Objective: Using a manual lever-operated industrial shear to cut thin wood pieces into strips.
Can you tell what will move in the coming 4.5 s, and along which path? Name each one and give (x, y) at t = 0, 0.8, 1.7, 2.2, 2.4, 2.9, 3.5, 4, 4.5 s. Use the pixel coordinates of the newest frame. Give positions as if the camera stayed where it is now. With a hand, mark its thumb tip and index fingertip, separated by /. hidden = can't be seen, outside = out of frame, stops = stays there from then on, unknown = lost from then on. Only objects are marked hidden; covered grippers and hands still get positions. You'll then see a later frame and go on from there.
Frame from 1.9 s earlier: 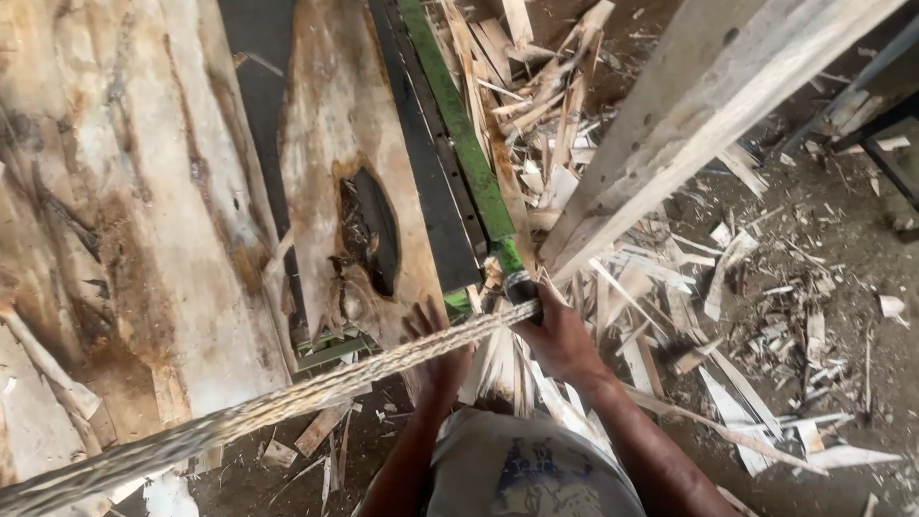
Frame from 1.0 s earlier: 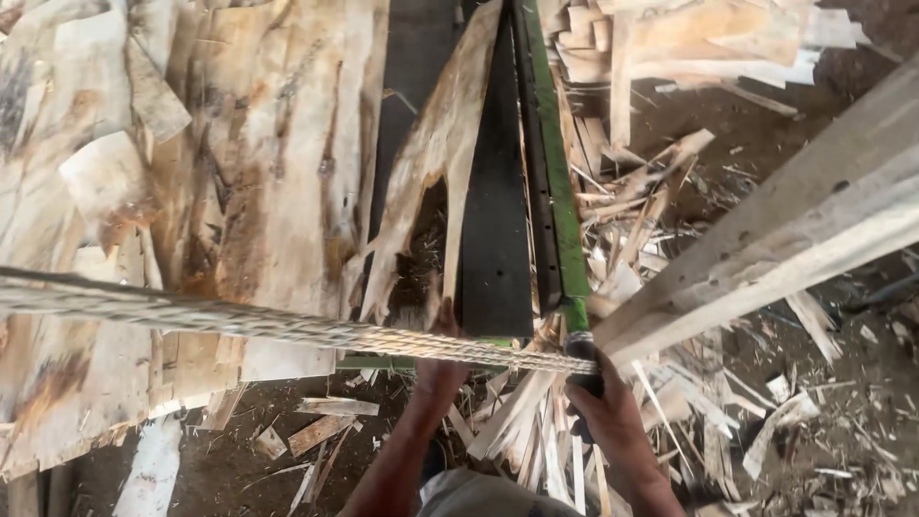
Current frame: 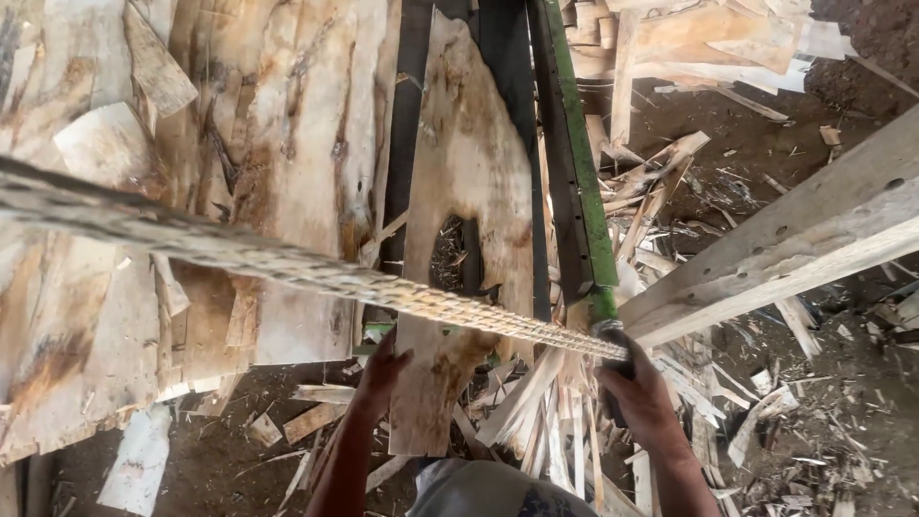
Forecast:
green shear lever with blade and black handle: (576, 169) (572, 169) (573, 162) (566, 165) (568, 159) (557, 151) (560, 164) (574, 132) (577, 140)
wood veneer sheet with a knot hole: (462, 213) (487, 205) (496, 172) (492, 174) (495, 167) (493, 160) (494, 156) (500, 149) (505, 144)
left hand: (410, 352)/(399, 324) (448, 352)/(434, 319) (451, 294)/(454, 290) (457, 297)/(455, 285) (454, 302)/(450, 287) (456, 273)/(446, 250) (464, 271)/(452, 244) (465, 271)/(452, 250) (465, 258)/(454, 233)
right hand: (598, 372)/(608, 330) (594, 367)/(603, 322) (594, 361)/(605, 322) (586, 358)/(598, 324) (589, 357)/(600, 323) (586, 354)/(599, 327) (590, 370)/(605, 336) (629, 348)/(635, 302) (624, 366)/(633, 335)

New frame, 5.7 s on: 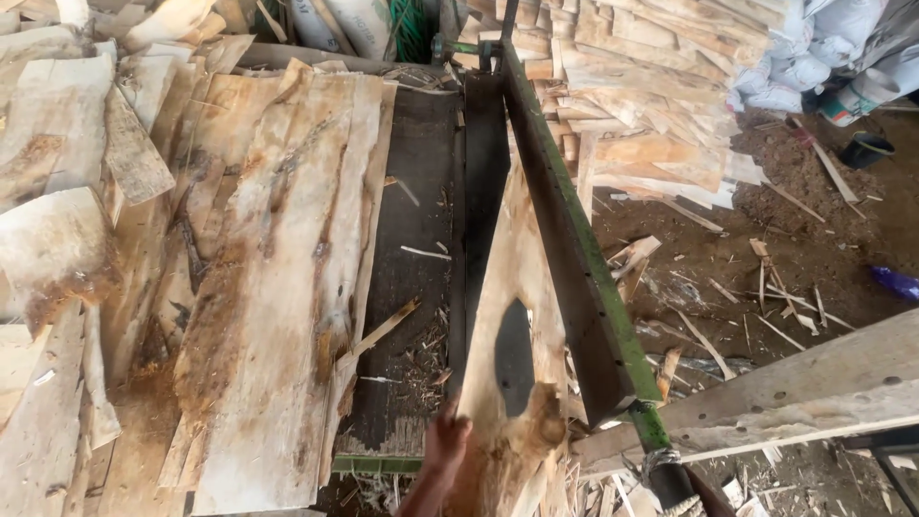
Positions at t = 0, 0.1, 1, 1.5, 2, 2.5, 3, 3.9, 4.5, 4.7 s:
green shear lever with blade and black handle: (573, 253) (573, 253) (566, 264) (561, 275) (579, 294) (566, 292) (559, 305) (564, 288) (579, 294) (579, 294)
wood veneer sheet with a knot hole: (517, 302) (517, 300) (505, 319) (478, 309) (483, 289) (483, 280) (487, 284) (464, 288) (483, 306) (483, 318)
left hand: (463, 421)/(453, 388) (467, 434)/(455, 404) (476, 478)/(462, 449) (444, 472)/(427, 445) (432, 425)/(422, 393) (453, 410)/(439, 383) (467, 388)/(452, 362) (443, 399)/(433, 393) (469, 387)/(457, 368) (463, 370)/(452, 358)

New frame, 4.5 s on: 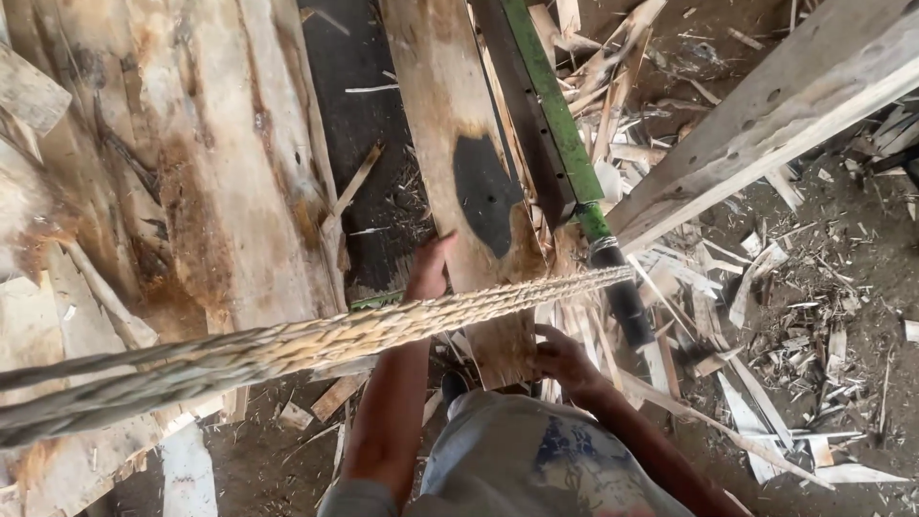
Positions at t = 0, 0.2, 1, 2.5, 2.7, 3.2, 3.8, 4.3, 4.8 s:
green shear lever with blade and black handle: (549, 108) (549, 108) (549, 108) (524, 91) (524, 104) (534, 76) (521, 123) (518, 77) (518, 77)
wood veneer sheet with a knot hole: (454, 144) (460, 159) (292, 88) (269, 224) (281, 229) (306, 232) (289, 244) (250, 214) (398, 144)
left hand: (459, 229)/(446, 214) (452, 216)/(442, 208) (200, 224)/(210, 202) (289, 240)/(285, 233) (291, 243)/(293, 235) (305, 255)/(302, 251) (303, 255)/(302, 254) (266, 247)/(261, 244) (369, 165)/(367, 161)
right hand: (534, 363)/(527, 331) (534, 385)/(532, 357) (550, 362)/(540, 351) (589, 304)/(589, 274) (589, 299)/(588, 286) (615, 281)/(609, 240) (583, 305)/(580, 290) (564, 323)/(557, 309) unknown

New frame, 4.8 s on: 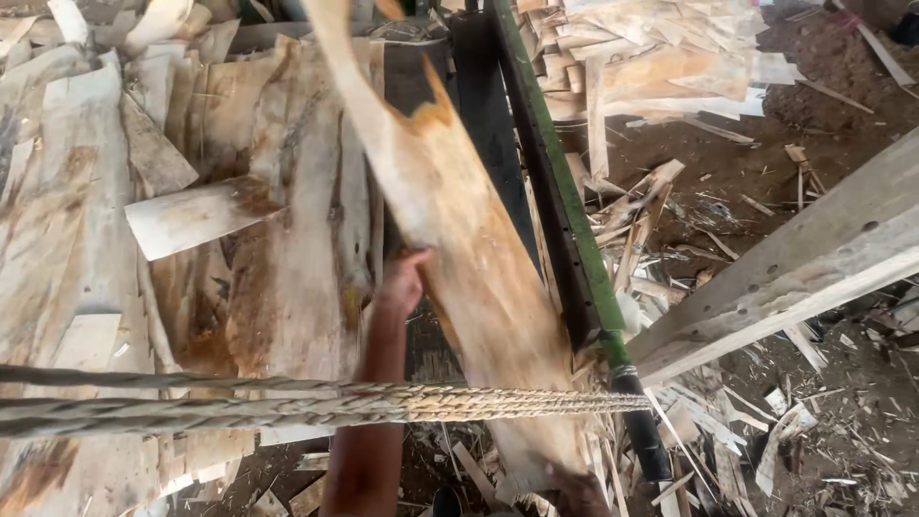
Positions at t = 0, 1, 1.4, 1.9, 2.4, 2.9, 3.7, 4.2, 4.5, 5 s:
green shear lever with blade and black handle: (567, 201) (567, 201) (567, 201) (579, 201) (580, 203) (579, 206) (572, 238) (577, 206) stops
wood veneer sheet with a knot hole: (459, 244) (491, 250) (498, 250) (500, 225) (513, 232) (509, 221) (508, 228) (495, 215) (489, 243) (474, 251)
left hand: (432, 259)/(430, 254) (507, 404)/(489, 379) (508, 408)/(486, 377) (504, 371)/(496, 361) (510, 377)/(507, 367) (510, 369)/(499, 349) (506, 345)/(493, 312) (497, 341)/(490, 314) (476, 370)/(471, 350) (458, 397)/(445, 372)

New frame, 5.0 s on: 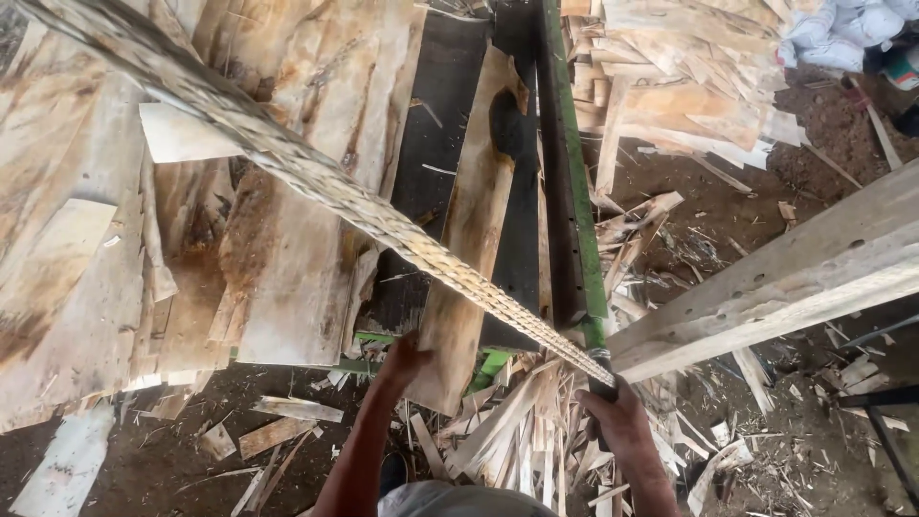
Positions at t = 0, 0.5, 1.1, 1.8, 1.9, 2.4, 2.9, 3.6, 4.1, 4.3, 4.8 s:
green shear lever with blade and black handle: (574, 194) (577, 202) (568, 202) (579, 214) (579, 213) (585, 185) (552, 212) (563, 187) stops
wood veneer sheet with a knot hole: (474, 223) (440, 278) (450, 301) (364, 282) (372, 267) (426, 243) (386, 252) (380, 352) (379, 324) (331, 319) outside
left hand: (434, 356)/(425, 333) (334, 403)/(333, 403) (397, 435)/(398, 428) (242, 348)/(250, 343) (262, 309)/(265, 312) (316, 246)/(315, 242) (313, 273)/(313, 266) (360, 435)/(359, 428) (251, 509)/(316, 475) outside/(331, 483) (90, 441)/(89, 430)
right hand: (579, 390)/(589, 390) (582, 395)/(591, 385) (579, 399)/(591, 381) (583, 405)/(593, 370) (581, 408)/(589, 372) (613, 388)/(617, 359) (572, 410)/(577, 389) (468, 413)/(455, 400) (398, 398)/(401, 363) (369, 390)/(366, 359) (316, 406)/(314, 385)

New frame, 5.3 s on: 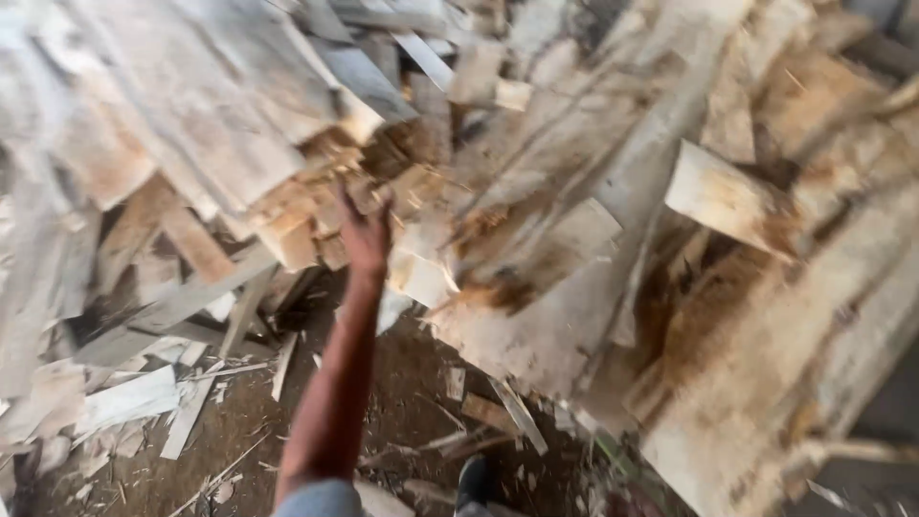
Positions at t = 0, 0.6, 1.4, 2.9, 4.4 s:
pointed wood veneer offcut: hidden hidden hidden outside (698, 400)
left hand: (390, 196)/(335, 174) outside outside outside (691, 419)/(687, 396)
right hand: (601, 494)/(593, 475) outside outside outside outside

